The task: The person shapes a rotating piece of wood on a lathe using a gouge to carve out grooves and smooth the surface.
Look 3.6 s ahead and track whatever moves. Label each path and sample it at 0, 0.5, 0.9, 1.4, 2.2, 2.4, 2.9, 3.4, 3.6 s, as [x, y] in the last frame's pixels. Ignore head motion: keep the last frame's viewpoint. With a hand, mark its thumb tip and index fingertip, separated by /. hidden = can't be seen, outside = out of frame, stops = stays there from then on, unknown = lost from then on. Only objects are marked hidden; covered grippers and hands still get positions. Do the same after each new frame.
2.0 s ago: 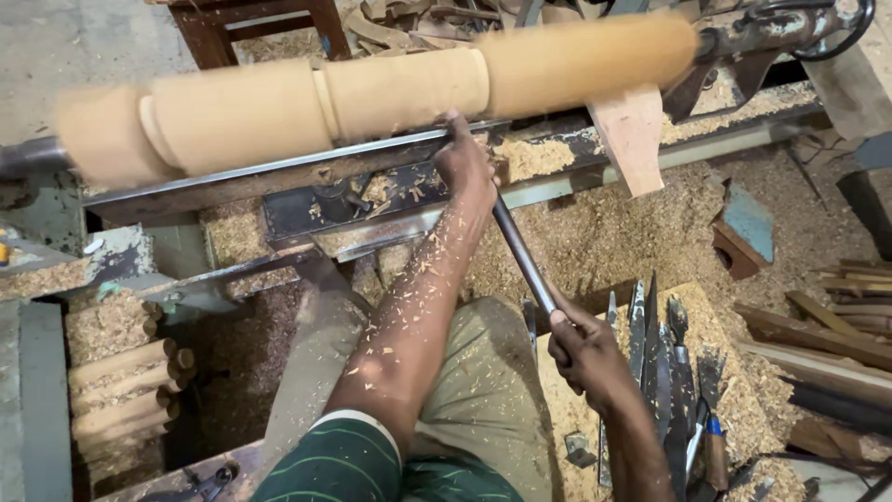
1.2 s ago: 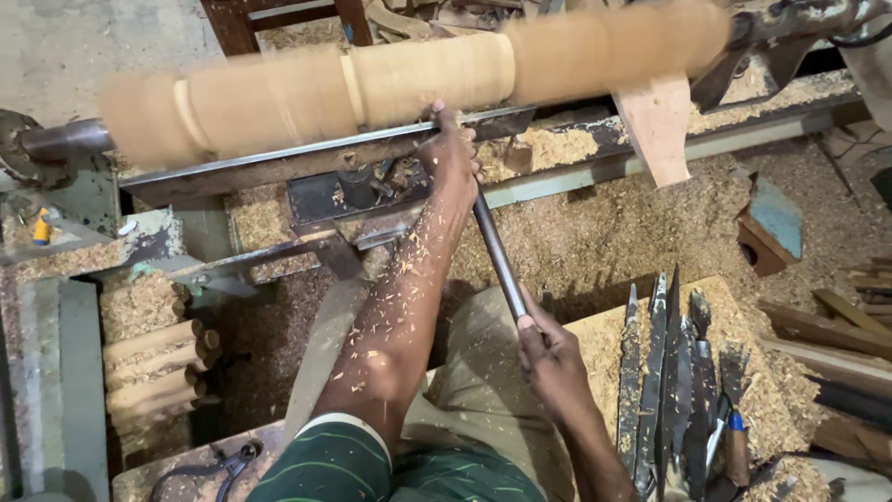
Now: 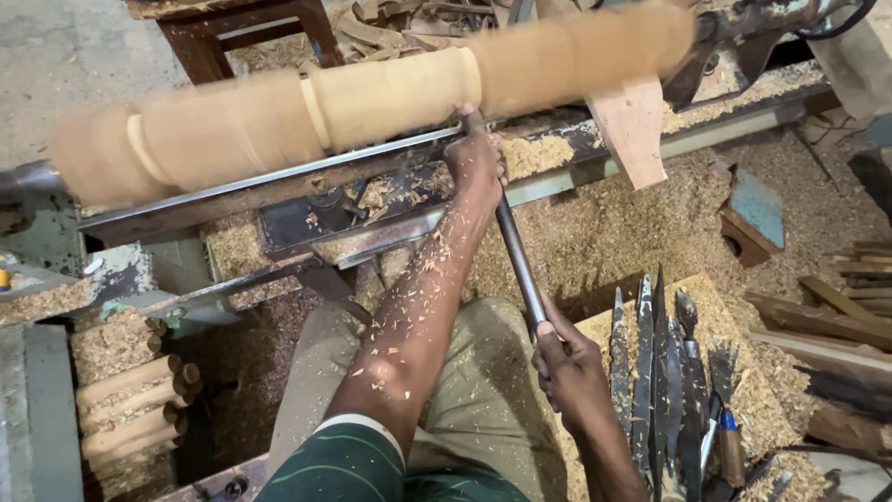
long steel gouge: [519, 262] [509, 264] [477, 280] [426, 298] [453, 302] [462, 297] [489, 308] [581, 417] [565, 404]
left hand: [468, 103]/[490, 142] [465, 108]/[496, 140] [434, 117]/[461, 148] [386, 134]/[414, 163] [416, 131]/[437, 163] [423, 133]/[439, 168] [467, 160]/[465, 184] [410, 101]/[380, 64] [401, 100]/[378, 65]
right hand: [540, 328]/[540, 296] [537, 331]/[529, 293] [485, 349]/[488, 307] [427, 383]/[439, 335] [454, 377]/[461, 335] [468, 372]/[472, 331] [506, 391]/[505, 369] [572, 470]/[581, 483] [551, 482]/[566, 498]

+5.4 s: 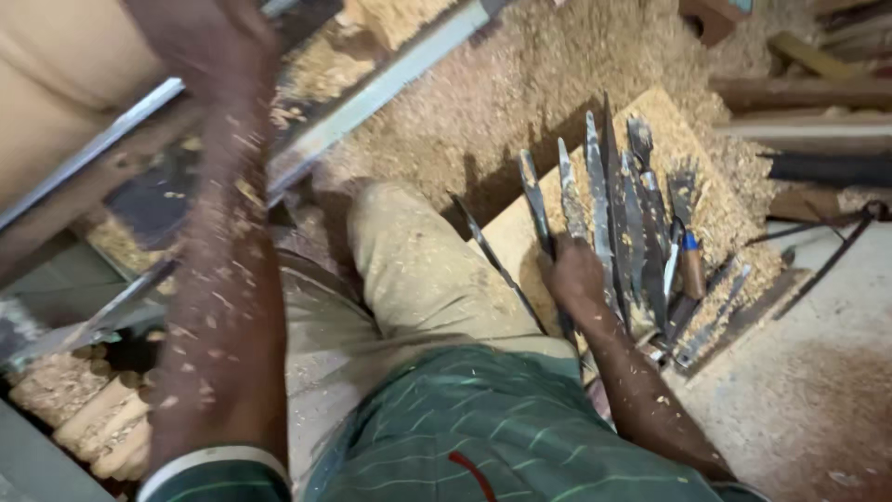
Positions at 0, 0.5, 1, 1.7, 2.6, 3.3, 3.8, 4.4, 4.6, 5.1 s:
long steel gouge: [548, 248] [537, 232] [317, 248] [276, 266] [300, 245] [272, 270] [279, 264] [320, 231] [318, 238] [301, 252]
left hand: outside [398, 219]/[386, 211] [157, 126]/[215, 135] [100, 96]/[176, 134] [146, 60]/[210, 105] [101, 95]/[168, 133] [129, 72]/[189, 115] [176, 39]/[238, 84] [162, 50]/[225, 93] [146, 73]/[197, 106]
right hand: [540, 258]/[555, 245] [513, 245]/[516, 227] [330, 311]/[329, 358] [250, 336]/[258, 382] [274, 312]/[278, 360] [240, 341]/[251, 391] [251, 329]/[254, 380] [303, 288]/[306, 340] [296, 293]/[303, 346] [273, 314]/[282, 365]

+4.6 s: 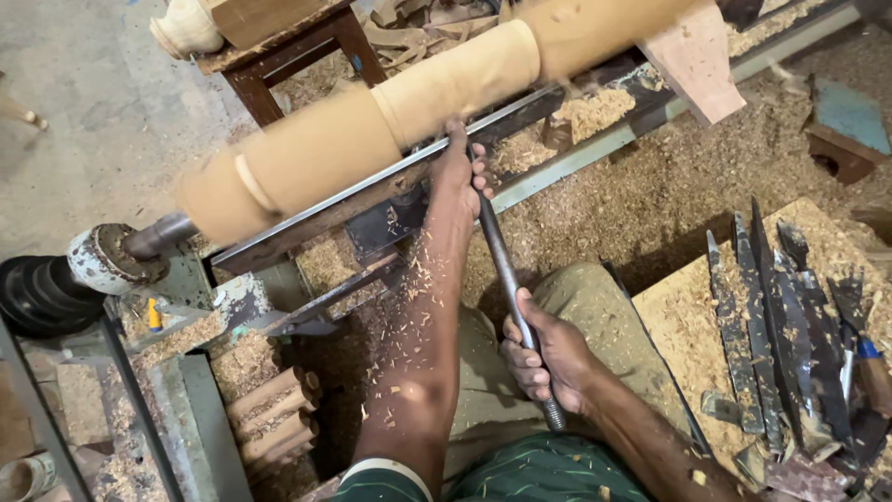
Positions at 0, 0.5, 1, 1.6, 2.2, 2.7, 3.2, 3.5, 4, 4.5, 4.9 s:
long steel gouge: [506, 275] [488, 286] [475, 296] [480, 288] [519, 266] [526, 264] [499, 278] [498, 279] [533, 261] [538, 257] [514, 274]
left hand: [452, 120]/[477, 152] [435, 133]/[458, 157] [414, 140]/[439, 167] [426, 131]/[451, 160] [462, 112]/[488, 145] [460, 112]/[487, 144] [435, 128]/[461, 157] [431, 128]/[459, 157] [466, 110]/[491, 139] [464, 111]/[492, 139] [443, 124]/[470, 151]
right hand: [524, 290]/[520, 339] [507, 301]/[503, 350] [492, 310]/[487, 357] [500, 303]/[494, 352] [544, 279]/[539, 326] [549, 275]/[547, 321] [524, 292]/[522, 338] [526, 293]/[522, 339] [562, 270]/[559, 316] [567, 269]/[564, 315] [540, 284]/[538, 330]

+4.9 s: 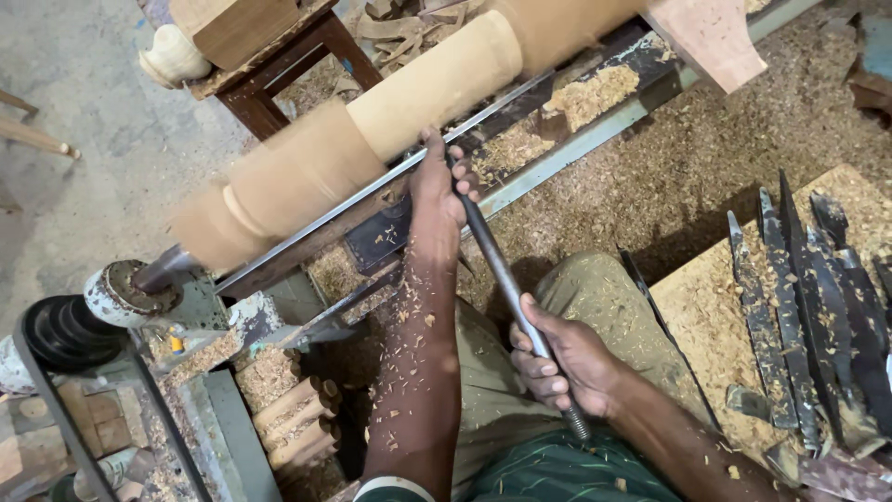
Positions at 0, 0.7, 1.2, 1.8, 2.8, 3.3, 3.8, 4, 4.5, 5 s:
long steel gouge: [506, 283] [490, 294] [522, 269] [555, 254] [623, 203] [640, 195] [643, 192] [643, 192] [644, 194] [608, 222]
left hand: [424, 128]/[455, 153] [409, 139]/[438, 165] [442, 116]/[471, 143] [468, 97]/[498, 123] [516, 69]/[557, 94] [532, 61]/[572, 87] [525, 61]/[565, 85] [527, 61]/[569, 87] [516, 70]/[558, 90] [490, 90]/[531, 112]
right hand: [529, 296]/[530, 345] [517, 309]/[515, 358] [553, 281]/[551, 331] [586, 262]/[582, 310] [669, 250]/[653, 214] [687, 247]/[667, 204] [693, 244]/[679, 206] [693, 244]/[678, 208] [698, 244]/[673, 197] [661, 277]/[639, 227]

